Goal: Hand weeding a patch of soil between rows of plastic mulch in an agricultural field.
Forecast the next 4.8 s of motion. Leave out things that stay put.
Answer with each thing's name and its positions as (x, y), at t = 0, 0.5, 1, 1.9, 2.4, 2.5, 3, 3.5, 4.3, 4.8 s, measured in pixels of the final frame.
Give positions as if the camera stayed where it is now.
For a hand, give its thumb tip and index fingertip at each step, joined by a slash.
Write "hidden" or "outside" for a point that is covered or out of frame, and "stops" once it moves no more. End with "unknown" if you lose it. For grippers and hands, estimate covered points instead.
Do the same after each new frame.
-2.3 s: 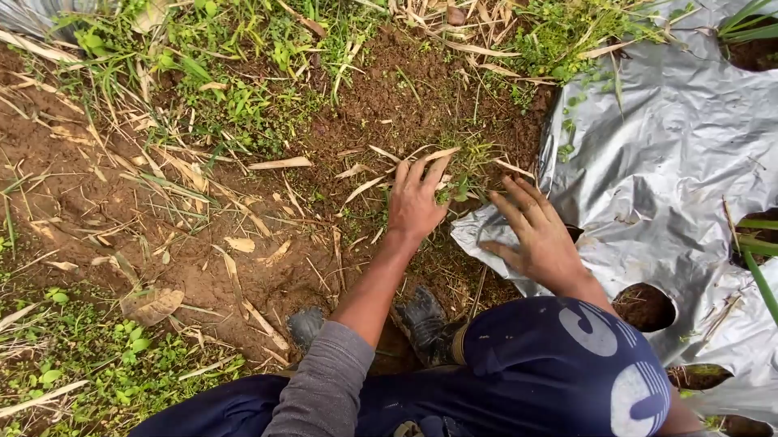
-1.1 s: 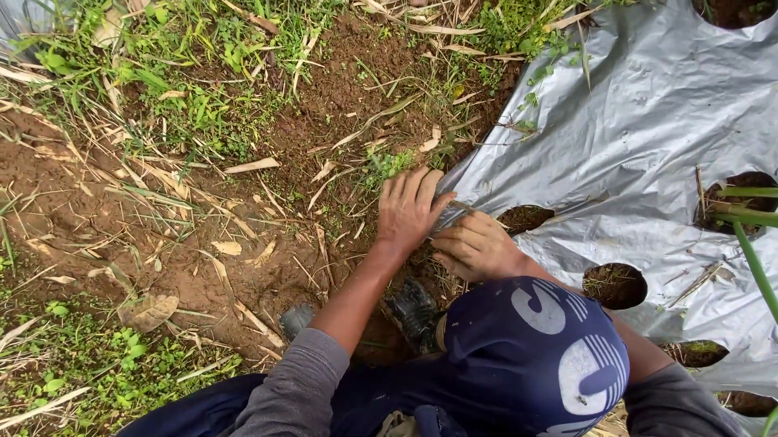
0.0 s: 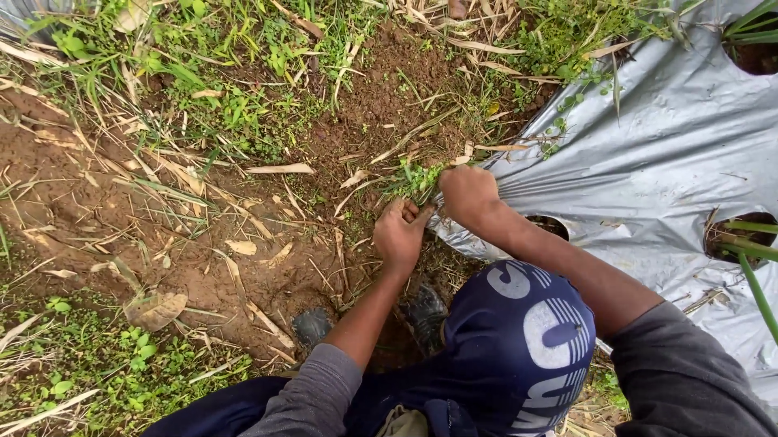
silver plastic mulch sheet: (650, 176) (650, 181) (646, 184) (655, 196) (652, 192) (652, 193) (652, 188) (651, 188) (647, 191) (667, 191)
left hand: (429, 208)/(415, 214) (431, 217)/(424, 215) (429, 214)/(421, 217) (436, 214)/(418, 211) (429, 213)/(418, 216) (426, 213)/(418, 219) (420, 210)/(413, 215) (423, 208)/(412, 214) (433, 204)/(408, 216) (441, 220)/(415, 194)
right hand: (454, 201)/(456, 197) (457, 205)/(457, 203) (465, 205)/(479, 203) (467, 200)/(476, 194) (462, 187)/(470, 185) (464, 187)/(469, 185) (460, 191)/(466, 189) (451, 193)/(466, 194) (465, 191)/(473, 195) (510, 176)/(518, 170)

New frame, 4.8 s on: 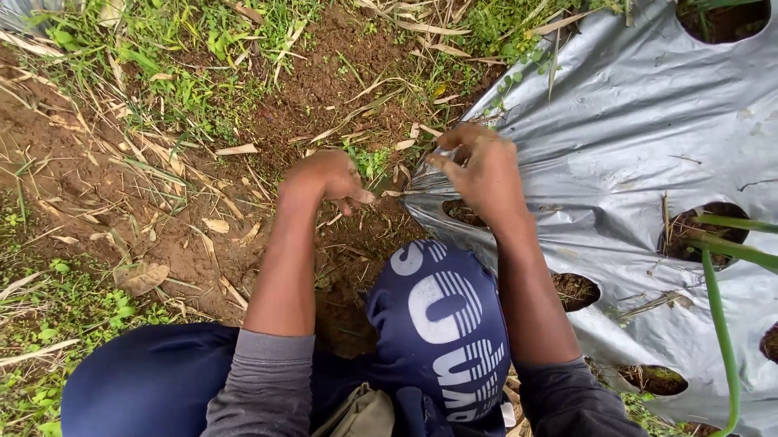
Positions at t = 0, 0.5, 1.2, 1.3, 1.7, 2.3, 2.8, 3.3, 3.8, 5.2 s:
left hand: (372, 202)/(358, 178) (411, 165)/(434, 117) (404, 72)/(419, 66) (409, 101)/(431, 66) (351, 125)/(371, 117) (371, 175)/(411, 114) stops
right hand: (431, 158)/(441, 152) (484, 119)/(478, 113) (351, 189)/(350, 181) (309, 178)/(316, 175) (427, 51)/(434, 47) (454, 56)/(457, 60) (408, 70)/(435, 41) (435, 21)/(444, 14) (419, 46)/(415, 45) (421, 82)/(410, 56)

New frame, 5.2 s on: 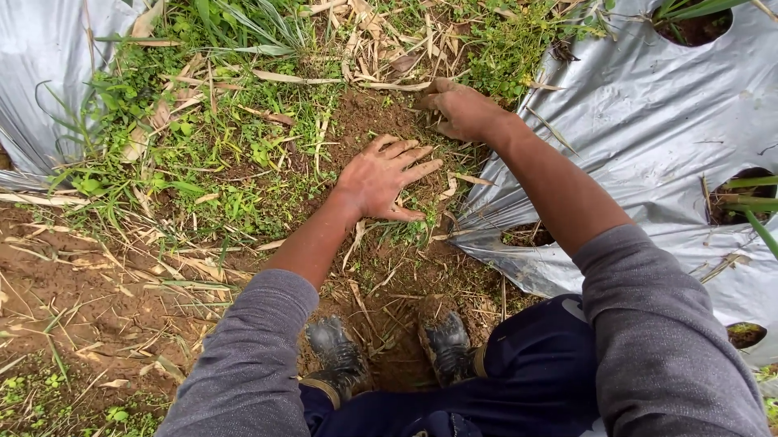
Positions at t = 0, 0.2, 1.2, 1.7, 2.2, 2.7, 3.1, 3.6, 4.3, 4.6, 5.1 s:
right hand: (439, 130)/(421, 110) (450, 118)/(425, 126) (462, 218)/(442, 180) (499, 114)/(485, 114) (480, 109)/(480, 109) (487, 128)/(492, 136) (470, 111)/(468, 123) (455, 112)/(469, 114) (459, 129)/(463, 128) (506, 87)/(498, 95) (453, 208)/(455, 205)

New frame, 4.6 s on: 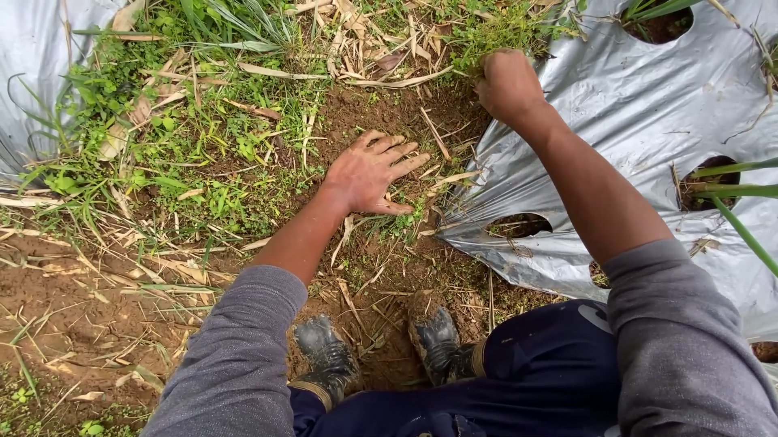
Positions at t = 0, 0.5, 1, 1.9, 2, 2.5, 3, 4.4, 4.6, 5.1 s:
dry tan leaf strip: hidden hidden hidden hidden hidden hidden hidden (375, 86) (370, 83) (403, 144)
left hand: (412, 216)/(428, 154) (410, 214)/(427, 158) (411, 214)/(420, 153) (281, 101)/(248, 45) (287, 98)/(251, 48) (275, 93)/(264, 72) (272, 95)/(267, 81) (322, 114)/(306, 61) (301, 113)/(304, 109) (312, 114)/(305, 109)
right hand: (487, 82)/(480, 90) (440, 199)/(441, 198) (411, 188)/(429, 149) (379, 107)/(406, 121) (356, 97)/(375, 104) (359, 82)/(352, 78) (307, 11)/outside (403, 106)/(373, 67) (403, 92)/(400, 87) (437, 172)/(434, 149)

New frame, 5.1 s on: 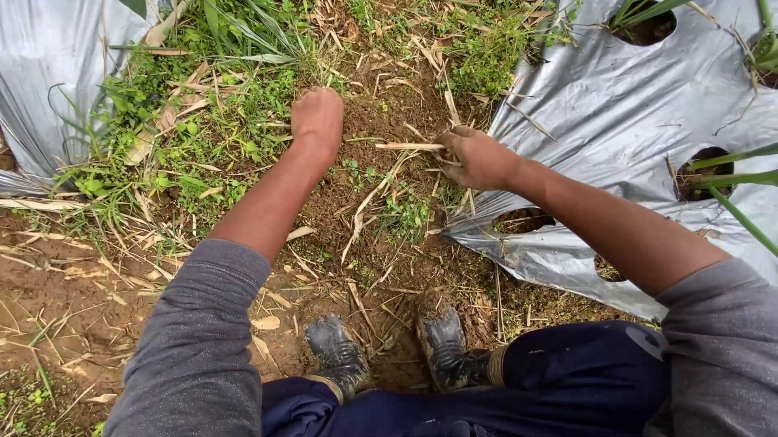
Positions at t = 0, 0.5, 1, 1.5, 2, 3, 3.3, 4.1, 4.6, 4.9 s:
dry tan leaf strip: (411, 147) (416, 183) (447, 184) hidden hidden hidden hidden (411, 188) stops
left hand: (325, 123)/(318, 118) (365, 132)/(369, 131) (433, 192)/(437, 159) (440, 215)/(433, 155) (403, 201)/(438, 158) (455, 247)/(454, 181) (358, 154)/(344, 141) (346, 152)/(345, 122) (332, 140)/(330, 116) (325, 134)/(318, 109)
right hand: (444, 172)/(440, 151) (453, 186)/(442, 148) (452, 134)/(460, 127) (436, 182)/(441, 175) (423, 201)/(427, 166) (424, 124)/(422, 110) (367, 175)/(372, 163) (428, 138)/(427, 139) (366, 144)/(369, 150) (386, 97)/(388, 95)

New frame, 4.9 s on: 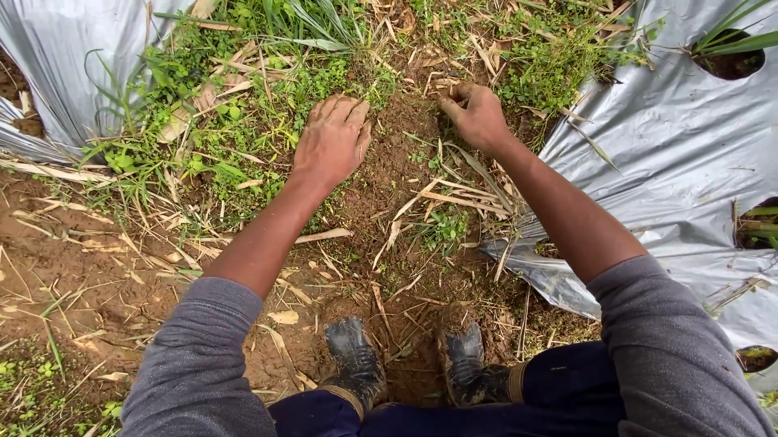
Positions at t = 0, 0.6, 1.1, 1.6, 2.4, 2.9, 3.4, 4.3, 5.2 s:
left hand: (370, 130)/(365, 103) (368, 125)/(358, 113) (374, 121)/(353, 130) (366, 123)/(356, 93) stops
right hand: (439, 98)/(440, 96) (465, 72)/(463, 74) (462, 99)/(466, 94) (439, 79)/(439, 75) (391, 77)/(393, 68) (375, 73)/(384, 59) (386, 75)/(393, 69) (398, 61)/(398, 43) (410, 78)/(410, 59)

